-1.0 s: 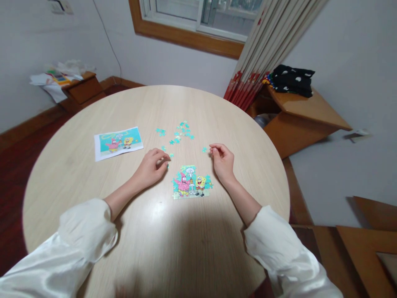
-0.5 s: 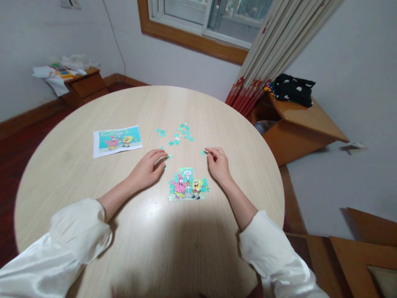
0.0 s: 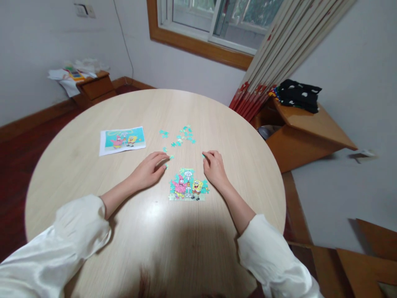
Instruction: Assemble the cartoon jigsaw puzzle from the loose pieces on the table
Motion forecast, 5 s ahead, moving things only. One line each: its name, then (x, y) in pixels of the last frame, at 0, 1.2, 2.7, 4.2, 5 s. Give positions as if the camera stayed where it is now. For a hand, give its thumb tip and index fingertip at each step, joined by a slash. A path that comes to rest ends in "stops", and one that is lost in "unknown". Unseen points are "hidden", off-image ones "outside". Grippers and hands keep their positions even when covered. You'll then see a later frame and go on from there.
left hand: (164, 166)/(170, 160) (164, 159)/(169, 155) (167, 165)/(172, 165) (181, 194)/(190, 192) (181, 194)/(189, 191)
right hand: (205, 160)/(200, 154) (205, 161)/(198, 157) (203, 170)/(197, 179) (205, 159)/(204, 154) (205, 161)/(206, 158)

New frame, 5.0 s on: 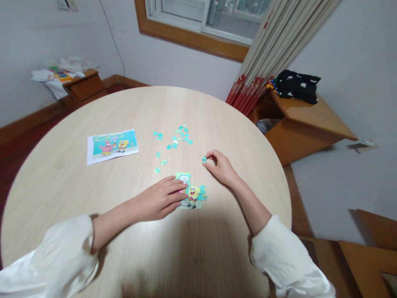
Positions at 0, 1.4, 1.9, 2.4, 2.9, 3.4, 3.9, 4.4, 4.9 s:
turquoise jigsaw piece: (204, 160) (193, 176) (204, 162) (204, 161) (203, 157) hidden hidden hidden hidden
turquoise jigsaw piece: (190, 142) (190, 142) (190, 142) (190, 142) (190, 142) (190, 150) (191, 159) stops
right hand: (204, 163)/(205, 159) (195, 172)/(193, 173) (205, 159)/(203, 160) (205, 161)/(202, 160) (206, 158)/(204, 156) (191, 150)/(187, 145) (191, 159)/(188, 158) stops

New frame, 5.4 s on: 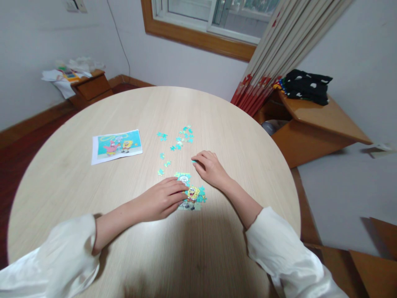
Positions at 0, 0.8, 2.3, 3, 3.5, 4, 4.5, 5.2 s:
turquoise jigsaw piece: hidden hidden hidden (220, 153) (222, 151) (194, 179) (193, 182) (193, 182)
right hand: (194, 164)/(190, 161) (194, 164)/(190, 162) (210, 144)/(204, 145) (220, 152)/(220, 153) (221, 153)/(221, 151) (193, 179)/(196, 177) (192, 183)/(193, 184) (195, 182)/(194, 184)

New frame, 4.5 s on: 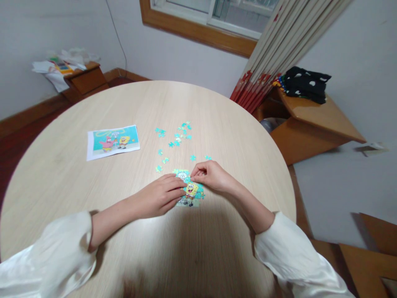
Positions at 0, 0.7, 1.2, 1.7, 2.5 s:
turquoise jigsaw piece: hidden hidden (189, 126) (184, 126) (197, 173)
right hand: (190, 180)/(192, 181) (193, 179)/(192, 180) (197, 142)/(197, 144) (183, 133)/(183, 131) (195, 173)/(196, 172)

